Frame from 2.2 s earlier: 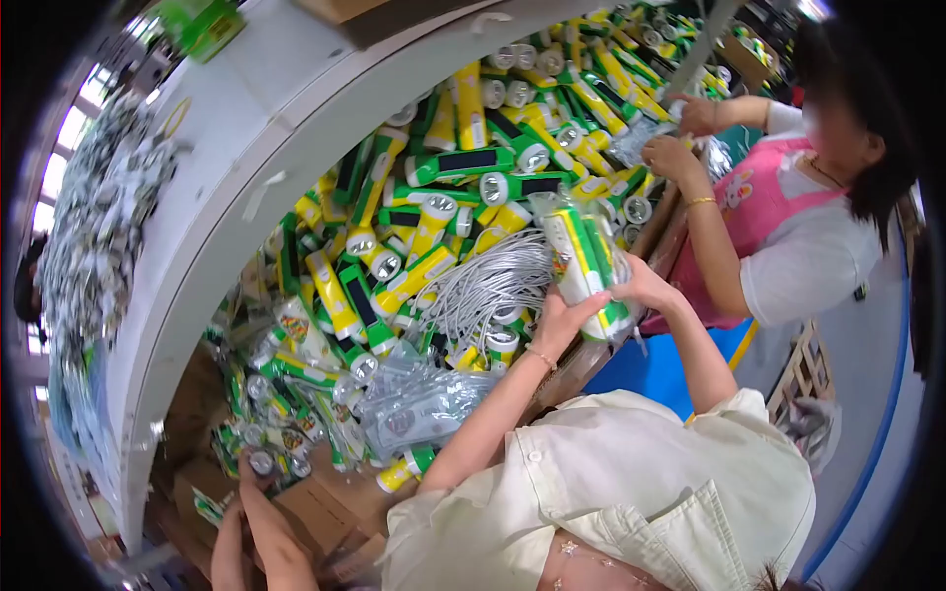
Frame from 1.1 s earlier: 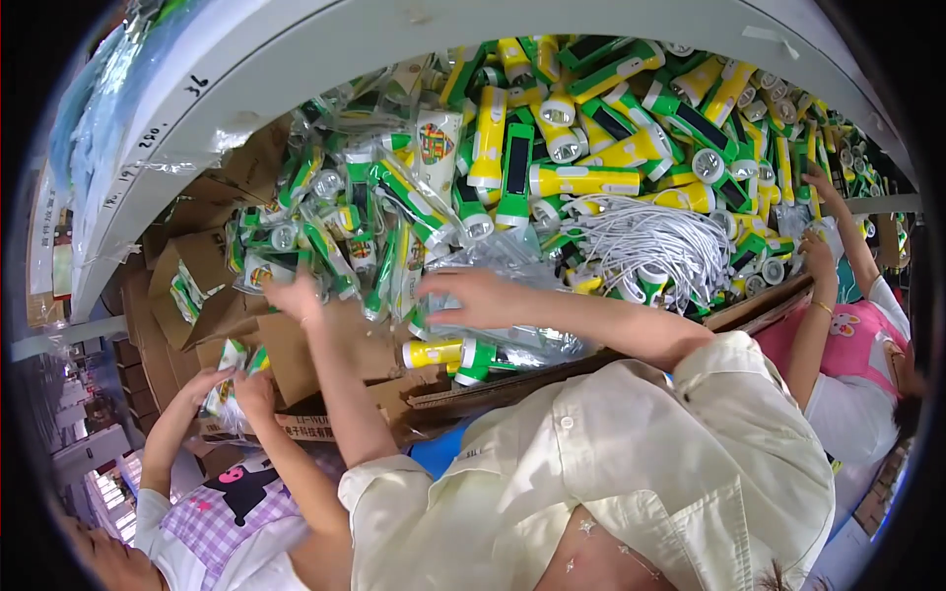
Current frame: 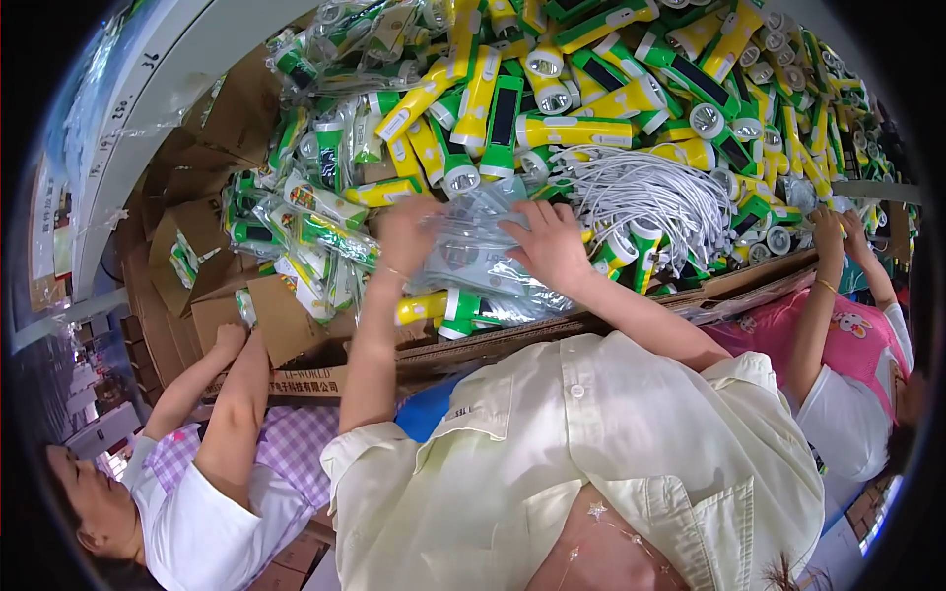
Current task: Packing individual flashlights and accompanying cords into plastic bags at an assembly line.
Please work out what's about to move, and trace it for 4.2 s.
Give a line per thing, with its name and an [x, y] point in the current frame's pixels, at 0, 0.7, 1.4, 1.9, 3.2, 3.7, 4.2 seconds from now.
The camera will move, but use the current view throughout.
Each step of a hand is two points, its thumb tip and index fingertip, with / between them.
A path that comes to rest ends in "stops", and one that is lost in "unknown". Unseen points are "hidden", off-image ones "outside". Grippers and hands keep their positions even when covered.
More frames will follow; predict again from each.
clear plastic bag: [473, 248] [509, 261] [544, 282] [545, 276] [517, 259] [519, 256] [534, 254]
yellow and green flashlight: hidden hidden hidden hidden [593, 44] [614, 66] [508, 263]
left hand: [437, 225]/[441, 206] [498, 279]/[488, 247] [546, 267]/[539, 258] [540, 280]/[531, 274] [465, 274]/[456, 279] [465, 258]/[460, 272] [481, 264]/[478, 252]
right hand: [515, 254]/[508, 223] [529, 258]/[522, 256] [565, 263]/[562, 262] [579, 272]/[562, 274] [621, 40]/[611, 24] [634, 89]/[635, 55] [535, 267]/[506, 238]

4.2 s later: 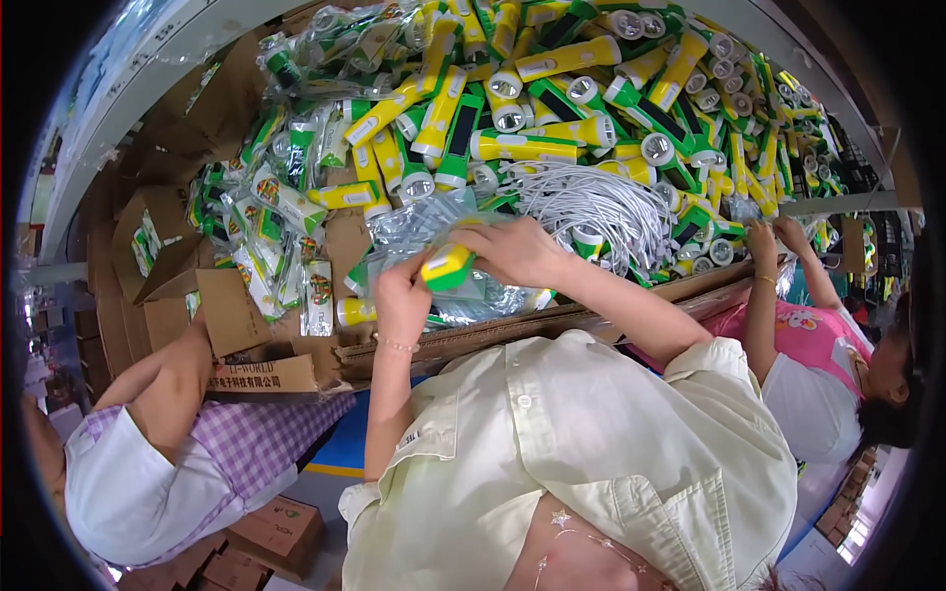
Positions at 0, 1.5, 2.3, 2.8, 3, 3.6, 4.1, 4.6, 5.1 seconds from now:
clear plastic bag: [480, 254] [469, 269] [468, 252] [258, 203] [209, 201] [206, 206] [206, 206] [206, 206] hidden
yellow and green flashlight: [455, 259] [465, 261] [478, 250] [262, 204] [209, 201] [203, 205] [203, 205] [203, 205] hidden
white cord: hidden [402, 263] [460, 259] [256, 213] [207, 210] hidden hidden hidden hidden
clear plastic bag: hidden hidden hidden [423, 271] [423, 271] [436, 263] [463, 268] [491, 260] [496, 258]
left hand: [430, 263]/[428, 253] [422, 245]/[421, 242] [407, 265]/[410, 267] [193, 228]/[198, 233] [184, 224]/[186, 230] [422, 263]/[420, 250] [430, 269]/[419, 247] [424, 263]/[428, 267] [430, 245]/[416, 215]
right hand: [481, 267]/[455, 236] [468, 256]/[465, 255] [422, 258]/[423, 250] [445, 218]/[449, 200] [444, 265]/[445, 249] [458, 258]/[457, 251] [487, 248]/[492, 245] [557, 221]/[556, 195] [557, 232]/[553, 171]

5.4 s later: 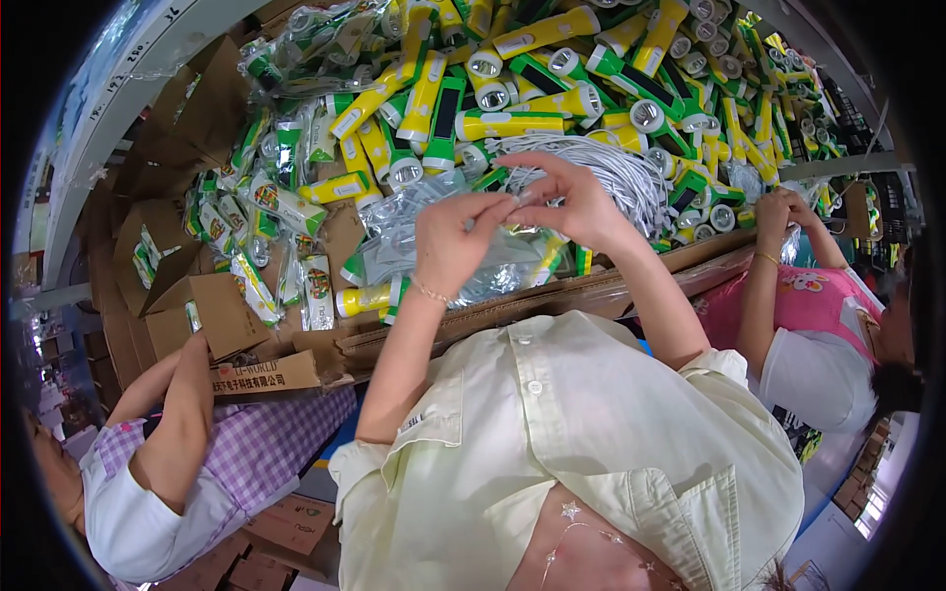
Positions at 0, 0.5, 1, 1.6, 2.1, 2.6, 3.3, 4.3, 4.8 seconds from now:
clear plastic bag: [506, 222] [516, 226] [484, 243] [485, 254] [452, 235] [435, 237] [437, 217] [422, 252] [463, 231]
yellow and green flashlight: [547, 31] [547, 31] [547, 31] [547, 31] [547, 31] [526, 14] [443, 203] [418, 213] [457, 229]
flashlight in printed plastic bag: hidden hidden [598, 72] [598, 72] [598, 72] [609, 47] [532, 63] stops
left hand: [511, 213]/[508, 194] [499, 215]/[498, 208] [475, 246]/[474, 238] [452, 260]/[452, 258] [405, 262]/[398, 258] [383, 263]/[379, 271] [404, 240]/[400, 265] [404, 254]/[401, 282] [419, 230]/[415, 234]
right hand: [521, 219]/[505, 163] [526, 207]/[520, 198] [524, 233]/[518, 228] [520, 237]/[522, 231] [514, 228]/[514, 220] [544, 34]/[527, 12] [469, 233]/[453, 212] [430, 243]/[413, 208] [483, 243]/[460, 213]

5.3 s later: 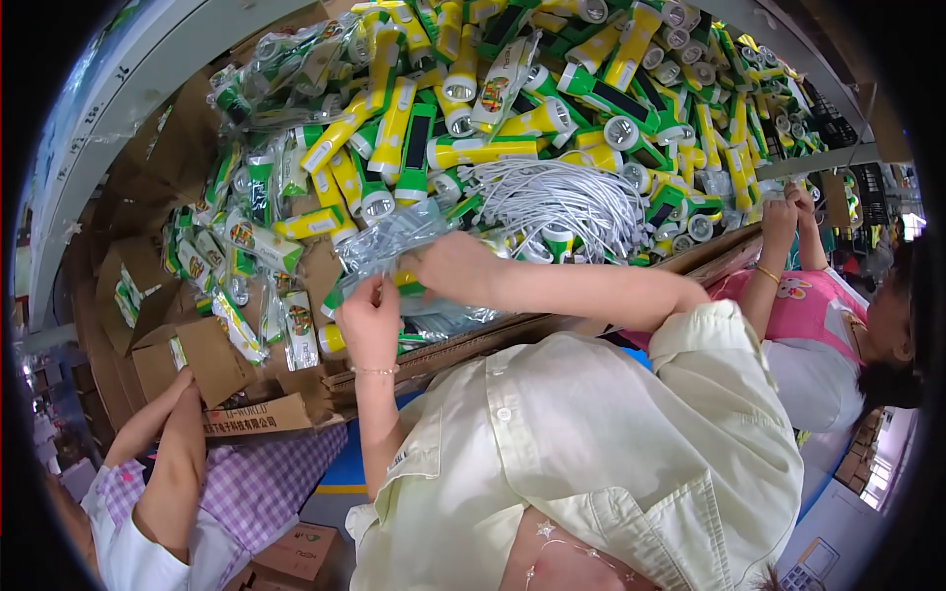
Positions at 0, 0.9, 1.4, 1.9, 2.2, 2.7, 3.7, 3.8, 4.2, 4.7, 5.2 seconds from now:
clear plastic bag: [440, 276] [430, 285] [437, 283] [430, 277] [421, 278] [235, 270] [179, 273] [179, 273] [179, 273] [179, 273] hidden
yellow and green flashlight: [429, 272] [431, 280] [437, 277] [435, 274] [424, 274] [239, 270] [179, 273] [179, 273] [179, 273] [179, 273] hidden
white cord: hidden [393, 325] [437, 279] [440, 275] [436, 278] [245, 276] hidden hidden hidden hidden hidden
clear plastic bag: hidden hidden hidden hidden hidden [406, 277] [403, 293] [403, 303] [455, 305] [484, 306] [433, 288]
left hand: [388, 280]/[390, 283] [383, 276]/[387, 288] [403, 277]/[404, 280] [391, 283]/[391, 276] [386, 283]/[386, 281] [200, 299]/[202, 302] [395, 246]/[405, 256] [389, 245]/[401, 258] [451, 275]/[447, 265] [429, 300]/[421, 296] [401, 289]/[394, 287]
right hand: [438, 276]/[425, 261] [406, 285]/[399, 284] [469, 244]/[466, 244] [440, 252]/[445, 240] [396, 277]/[396, 267] [438, 211]/[443, 201] [422, 289]/[422, 282] [437, 287]/[434, 281] [467, 261]/[460, 259] [502, 274]/[489, 273] [485, 271]/[468, 267]

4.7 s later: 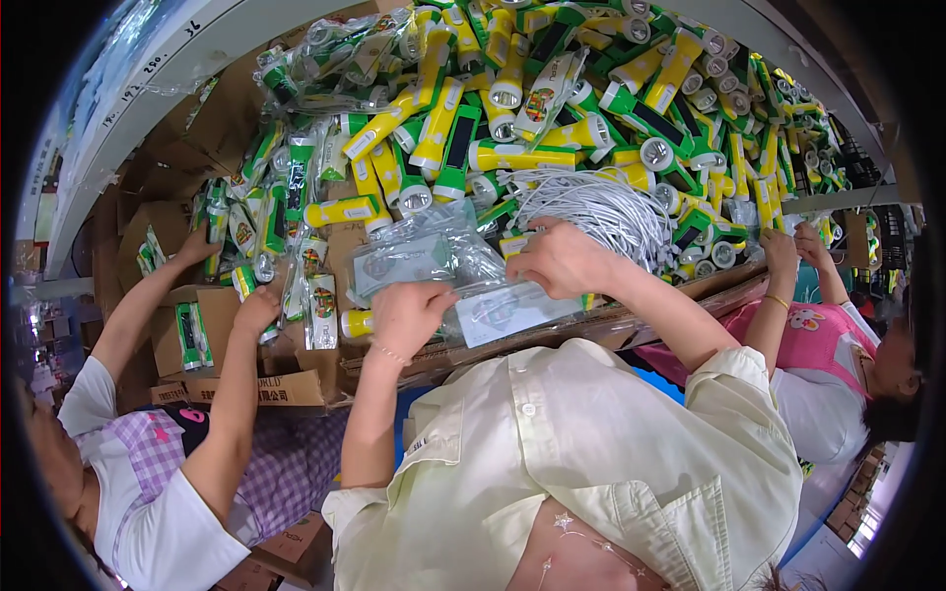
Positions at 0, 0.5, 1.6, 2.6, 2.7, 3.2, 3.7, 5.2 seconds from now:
clear plastic bag: [510, 307] [463, 286] [449, 252] [467, 260] [469, 258] [456, 268] [456, 269] [218, 230]
yellow and green flashlight: hidden hidden [466, 262] [470, 261] [472, 259] [454, 268] [460, 264] [218, 230]
white cord: hidden hidden hidden [572, 185] [570, 173] [430, 277] [450, 272] hidden
left hand: [456, 296]/[448, 291] [430, 283]/[423, 280] [411, 261]/[413, 280] [415, 279]/[417, 279] [418, 277]/[418, 281] [416, 282]/[418, 291] [411, 289]/[415, 284] [392, 265]/[390, 245]
right hand: [530, 279]/[517, 277] [513, 274]/[497, 268] [466, 268]/[435, 236] [586, 196]/[584, 192] [582, 173]/[578, 168] [469, 257]/[464, 255] [414, 273]/[417, 261] [413, 253]/[411, 244]

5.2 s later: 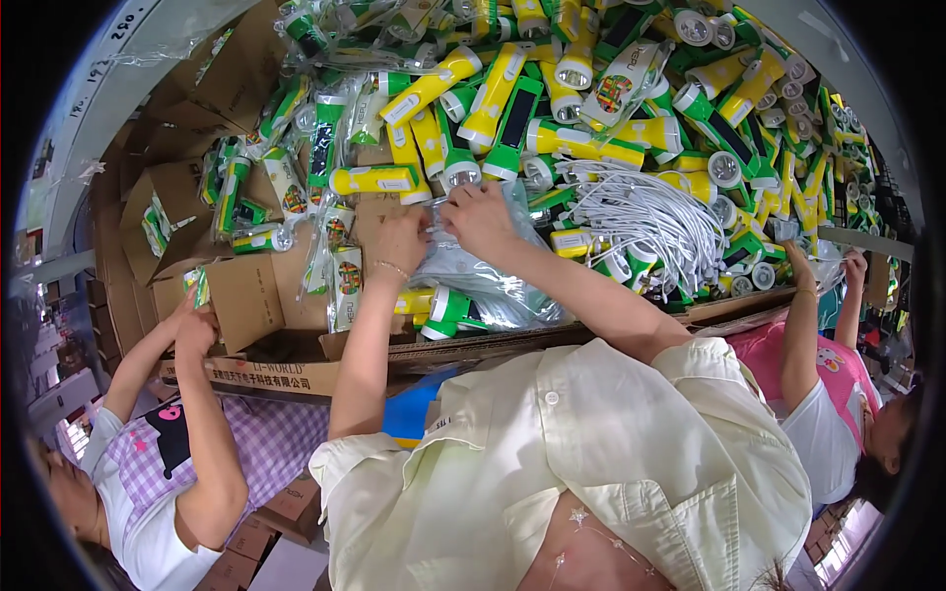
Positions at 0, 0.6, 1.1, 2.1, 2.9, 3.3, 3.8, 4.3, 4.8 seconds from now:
clear plastic bag: [470, 251] [528, 294] [532, 328] [527, 282] [472, 284] [490, 260] [504, 225] [508, 265] [502, 242]
yellow and green flashlight: [372, 180] [372, 180] [372, 180] [372, 180] [372, 180] [358, 191] [499, 241] [495, 238] [484, 276]
left hand: [426, 240]/[425, 217] [478, 247]/[476, 242] [476, 251]/[472, 243] [494, 285]/[486, 276] [400, 301]/[400, 302] [425, 287]/[424, 287] [453, 253]/[458, 272] [464, 280]/[462, 279] [447, 264]/[444, 259]
right hand: [452, 229]/[450, 220] [554, 264]/[551, 262] [583, 289]/[582, 279] [588, 277]/[569, 274] [429, 142]/[412, 132] [381, 183]/[354, 180] [501, 248]/[488, 219] [494, 254]/[480, 214] [505, 297]/[494, 255]

